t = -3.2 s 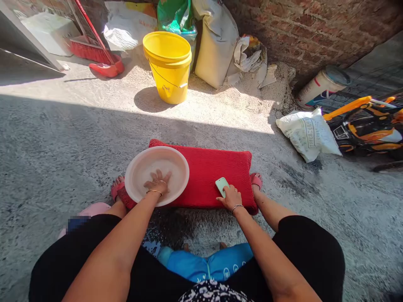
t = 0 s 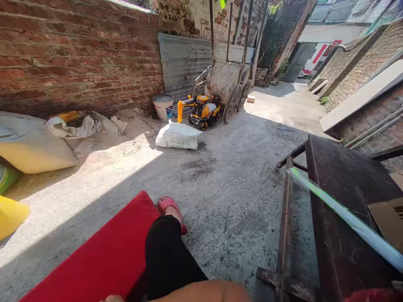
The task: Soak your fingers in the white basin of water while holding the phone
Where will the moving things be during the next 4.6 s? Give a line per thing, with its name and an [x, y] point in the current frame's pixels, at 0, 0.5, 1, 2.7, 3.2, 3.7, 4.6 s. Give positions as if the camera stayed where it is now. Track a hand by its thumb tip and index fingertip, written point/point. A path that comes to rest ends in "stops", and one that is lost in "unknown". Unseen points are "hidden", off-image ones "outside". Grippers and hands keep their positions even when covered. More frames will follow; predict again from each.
pale green phone-shaped scrub brush: hidden hidden outside [86, 254] [100, 250] [159, 201] [132, 233]

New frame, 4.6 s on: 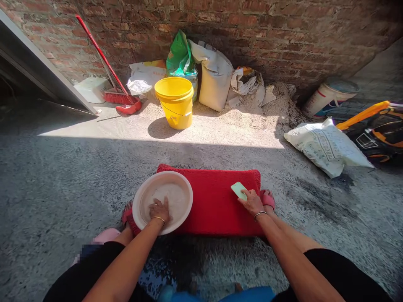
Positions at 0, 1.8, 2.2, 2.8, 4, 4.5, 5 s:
pale green phone-shaped scrub brush: [239, 191] [215, 205] [210, 203] [255, 191] [267, 204] [208, 215] [205, 228]

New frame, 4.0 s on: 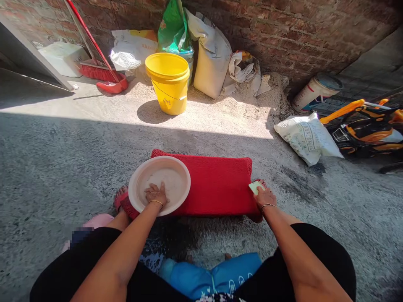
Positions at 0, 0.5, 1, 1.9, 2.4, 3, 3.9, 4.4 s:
pale green phone-shaped scrub brush: [256, 188] [203, 199] [201, 210] [213, 215] [204, 202] [251, 192] [208, 165] [227, 159]
right hand: [253, 192]/[257, 188] [205, 209]/[204, 199] [203, 219]/[201, 210] [220, 221]/[214, 213] [209, 212]/[206, 203] [254, 197]/[253, 193] [210, 172]/[208, 166] [228, 164]/[228, 159]

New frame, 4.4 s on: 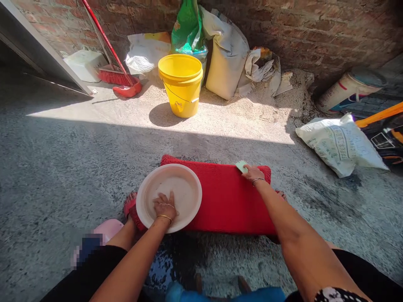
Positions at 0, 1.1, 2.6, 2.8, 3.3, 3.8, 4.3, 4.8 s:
pale green phone-shaped scrub brush: [242, 167] [278, 182] [264, 190] [237, 193] [227, 181] [210, 202] [242, 214] [245, 215]
left hand: [175, 213]/[170, 192] [173, 210]/[169, 191] [176, 214]/[172, 193] [173, 216]/[173, 197] [178, 211]/[183, 206] [184, 238]/[187, 220] [185, 224]/[186, 221] [188, 224]/[190, 221]
right hand: [243, 174]/[244, 167] [278, 189]/[281, 184] [264, 197]/[264, 190] [239, 202]/[238, 192] [229, 192]/[228, 182] [213, 213]/[211, 202] [247, 224]/[246, 208] [239, 228]/[244, 208]

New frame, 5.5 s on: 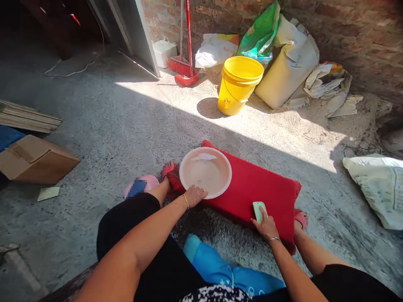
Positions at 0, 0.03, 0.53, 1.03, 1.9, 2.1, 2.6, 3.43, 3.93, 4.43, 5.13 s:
pale green phone-shaped scrub brush: [259, 211] [260, 211] [229, 205] [274, 213] [256, 185] [240, 183] [263, 190] [306, 202] [234, 158] [313, 201] [242, 156]
left hand: [203, 196]/[205, 197] [203, 196]/[205, 196] [214, 204]/[213, 199] [214, 201]/[212, 200] [221, 201]/[219, 202] [220, 199]/[218, 202] [220, 201]/[219, 202] [219, 198]/[218, 201] [217, 198]/[215, 200] [218, 198]/[217, 200] [215, 203]/[214, 202]
right hand: [255, 219]/[262, 209] [256, 218]/[262, 208] [230, 216]/[229, 202] [276, 224]/[273, 212] [255, 195]/[258, 186] [241, 192]/[242, 182] unknown

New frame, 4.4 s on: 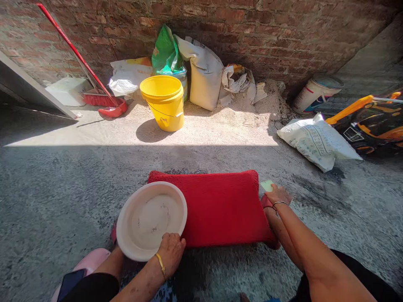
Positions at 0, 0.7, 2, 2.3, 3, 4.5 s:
pale green phone-shaped scrub brush: [267, 186] [194, 174] [250, 183] [251, 185] hidden [193, 246]
right hand: [262, 190]/[266, 184] [196, 180]/[197, 174] [252, 191]/[251, 184] [251, 193]/[252, 186] unknown

